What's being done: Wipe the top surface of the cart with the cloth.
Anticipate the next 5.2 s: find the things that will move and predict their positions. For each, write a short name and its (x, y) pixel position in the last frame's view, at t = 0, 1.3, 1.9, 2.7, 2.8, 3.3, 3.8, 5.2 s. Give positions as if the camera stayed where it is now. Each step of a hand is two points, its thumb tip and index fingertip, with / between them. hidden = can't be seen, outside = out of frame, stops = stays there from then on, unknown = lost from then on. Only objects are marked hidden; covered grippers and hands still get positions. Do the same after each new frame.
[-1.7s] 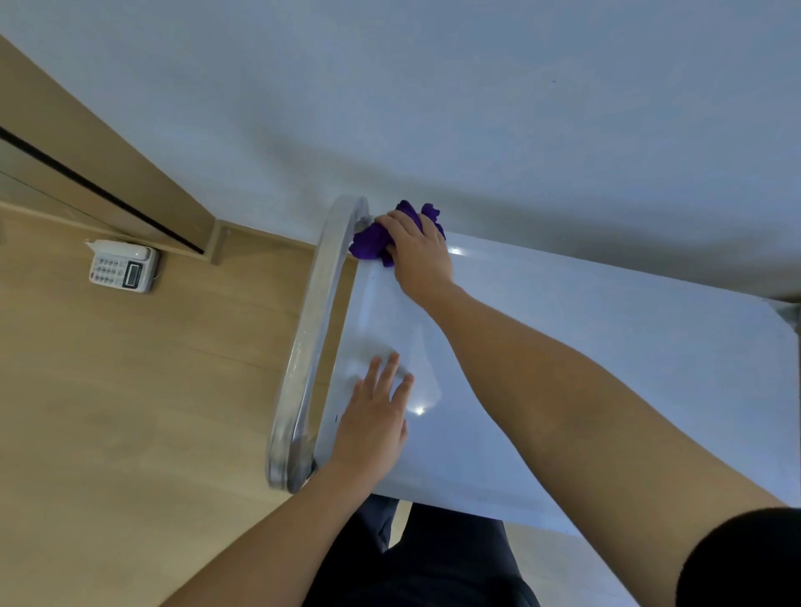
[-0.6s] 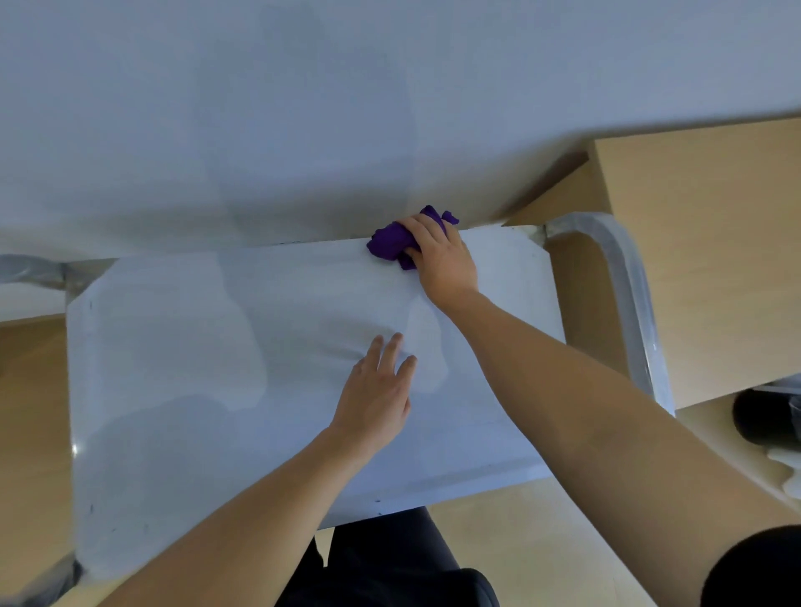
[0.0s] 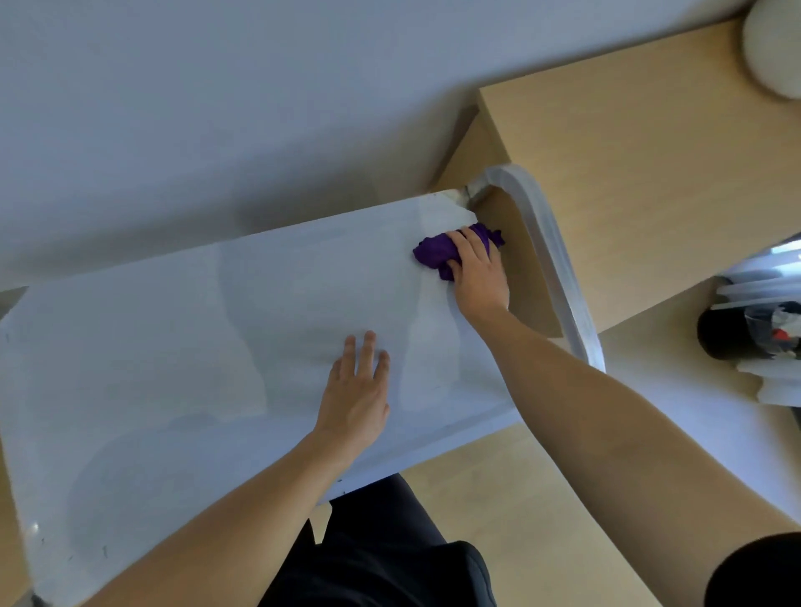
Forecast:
purple cloth: (453, 249) (462, 303) (460, 247) (486, 290) (473, 259) (447, 201) (478, 318) outside
left hand: (378, 392)/(381, 348) (410, 414)/(406, 346) (384, 378)/(374, 325) (386, 376)/(374, 324) (387, 373)/(374, 323) (382, 375)/(372, 323) (376, 375)/(372, 324) (113, 520)/(67, 494)
right hand: (457, 260)/(452, 236) (460, 318)/(456, 291) (459, 258)/(455, 236) (480, 302)/(487, 280) (470, 269)/(473, 249) (450, 211)/(448, 191) (472, 335)/(478, 307) outside

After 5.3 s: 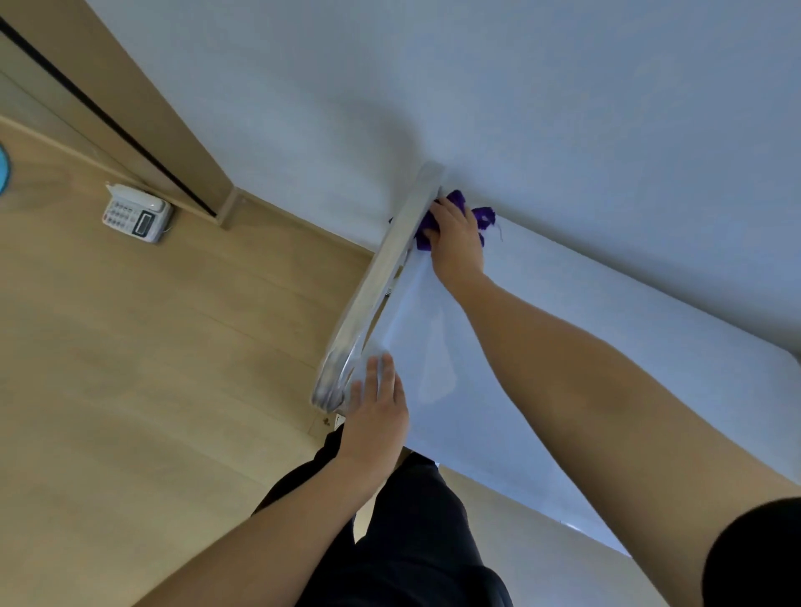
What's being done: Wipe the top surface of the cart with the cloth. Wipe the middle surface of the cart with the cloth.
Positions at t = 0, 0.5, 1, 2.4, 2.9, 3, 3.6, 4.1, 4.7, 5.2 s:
purple cloth: (446, 220) (402, 291) (426, 346) (706, 543) (643, 523) (644, 522) (458, 556) (419, 500) (426, 418) (404, 403)
left hand: (394, 408)/(388, 364) (406, 419)/(396, 375) (419, 454)/(402, 401) (565, 557)/(588, 514) (575, 562)/(587, 530) (556, 558)/(566, 533) (399, 600)/(411, 576) (351, 534)/(365, 509) (373, 424)/(384, 406) (365, 416)/(372, 397)
right hand: (436, 228)/(428, 206) (402, 308)/(388, 287) (431, 364)/(416, 340) (702, 564)/(713, 531) (634, 541)/(642, 509) (633, 538)/(641, 506) (455, 580)/(469, 538) (419, 518)/(430, 489) (421, 424)/(423, 405) (408, 410)/(401, 393)

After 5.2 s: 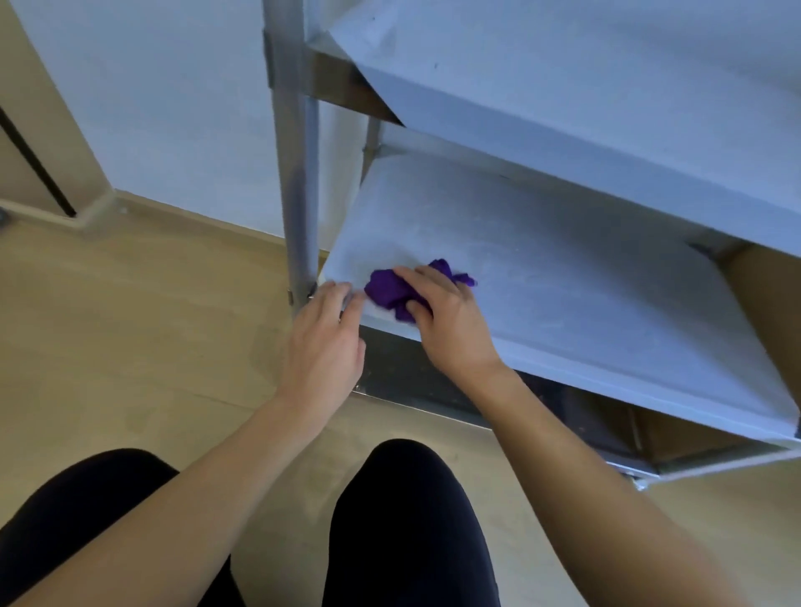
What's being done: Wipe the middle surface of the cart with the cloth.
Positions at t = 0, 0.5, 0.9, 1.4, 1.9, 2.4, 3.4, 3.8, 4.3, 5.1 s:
purple cloth: (411, 288) (380, 266) (383, 241) (384, 237) (388, 271) (395, 208) (409, 184) (392, 211) (392, 206) (388, 215)
left hand: (342, 341)/(351, 300) (344, 343)/(350, 307) (352, 335)/(351, 288) (352, 335)/(350, 299) (350, 324)/(352, 305) (377, 314)/(359, 306) (380, 275)/(381, 273) (381, 266)/(379, 275) (377, 272)/(386, 272) (377, 269)/(388, 257)
right hand: (420, 301)/(403, 270) (392, 272)/(369, 250) (393, 242)/(373, 220) (401, 239)/(381, 220) (390, 271)/(377, 248) (403, 208)/(391, 188) (416, 184)/(406, 163) (406, 215)/(388, 194) (402, 215)/(388, 193) (400, 223)/(383, 200)

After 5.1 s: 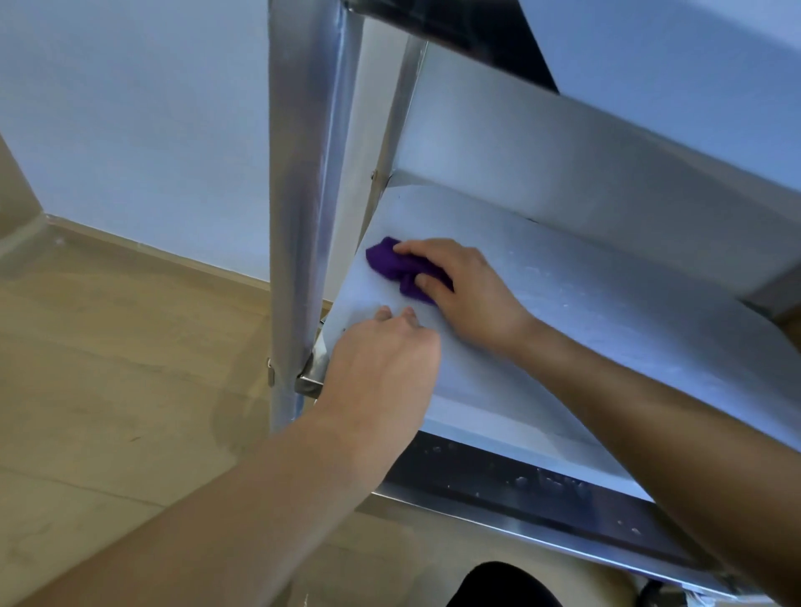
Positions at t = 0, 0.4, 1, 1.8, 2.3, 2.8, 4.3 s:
purple cloth: (408, 268) (446, 211) (467, 271) (544, 352) (688, 381) (777, 408) (758, 434)
left hand: (398, 348)/(411, 327) (385, 345)/(414, 317) (389, 335)/(412, 306) (529, 392)/(522, 403) (635, 456)/(623, 468) (649, 469)/(635, 470) (735, 537)/(760, 503)
right hand: (425, 279)/(403, 249) (457, 216)/(443, 193) (478, 279)/(461, 250) (561, 364)/(537, 331) (701, 395)/(686, 359) (792, 415)/(777, 379) (765, 447)/(758, 409)

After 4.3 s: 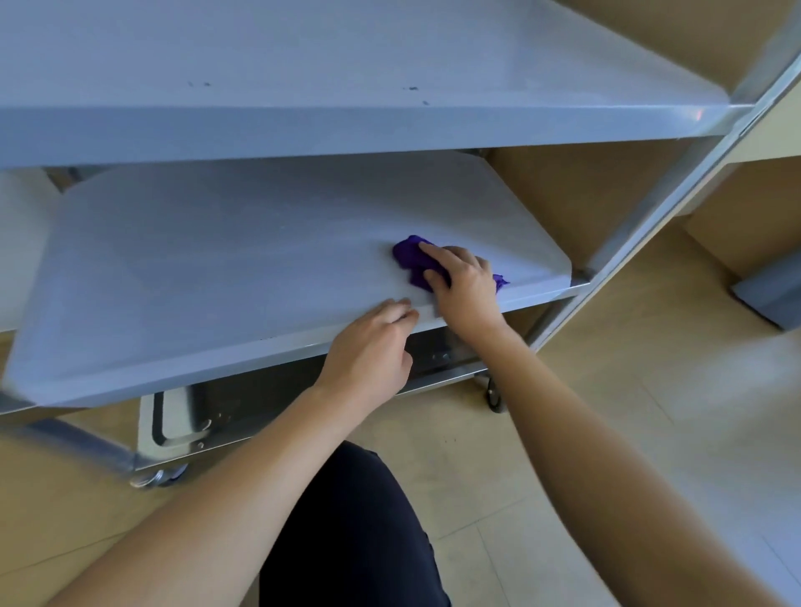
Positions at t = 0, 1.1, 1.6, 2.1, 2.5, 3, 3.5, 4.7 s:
purple cloth: (427, 262) (289, 287) (233, 293) (367, 233) (346, 240) (458, 212) (486, 205) (393, 196)
left hand: (394, 343)/(415, 311) (255, 380)/(251, 336) (165, 405)/(173, 358) (214, 372)/(209, 340) (318, 320)/(317, 300) (362, 297)/(362, 283) (362, 297)/(362, 284) (298, 300)/(300, 282)
right hand: (431, 269)/(424, 244) (299, 297)/(284, 262) (244, 306)/(227, 267) (375, 239)/(370, 210) (357, 248)/(347, 216) (458, 222)/(458, 190) (492, 211)/(494, 184) (398, 199)/(392, 175)

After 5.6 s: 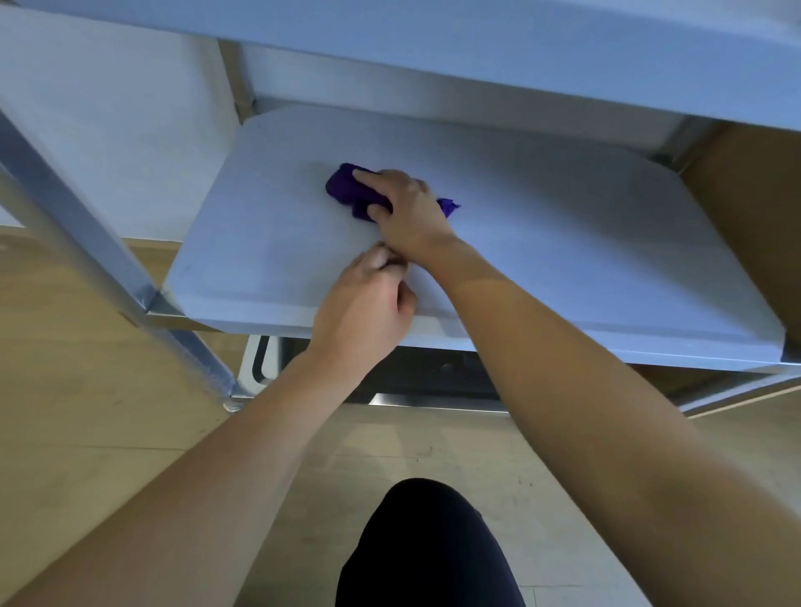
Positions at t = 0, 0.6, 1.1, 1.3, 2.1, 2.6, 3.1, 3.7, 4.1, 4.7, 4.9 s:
purple cloth: (363, 192) (306, 205) (390, 207) (450, 204) (624, 190) (649, 181) (642, 174) (523, 155) (570, 167) (571, 210) (562, 210)
left hand: (396, 284)/(399, 272) (315, 287)/(330, 271) (318, 287)/(341, 262) (372, 285)/(385, 265) (553, 272)/(555, 262) (553, 272)/(559, 259) (555, 272)/(562, 260) (555, 272)/(564, 255) (554, 271)/(558, 261) (551, 273)/(550, 270) (547, 271)/(554, 258)
right hand: (378, 207)/(361, 171) (323, 219)/(297, 185) (401, 223)/(385, 185) (462, 217)/(452, 180) (625, 200)/(629, 172) (657, 192)/(665, 163) (647, 184)/(655, 153) (535, 172)/(527, 141) (578, 184)/(571, 152) (586, 228)/(580, 189) (578, 227)/(570, 188)

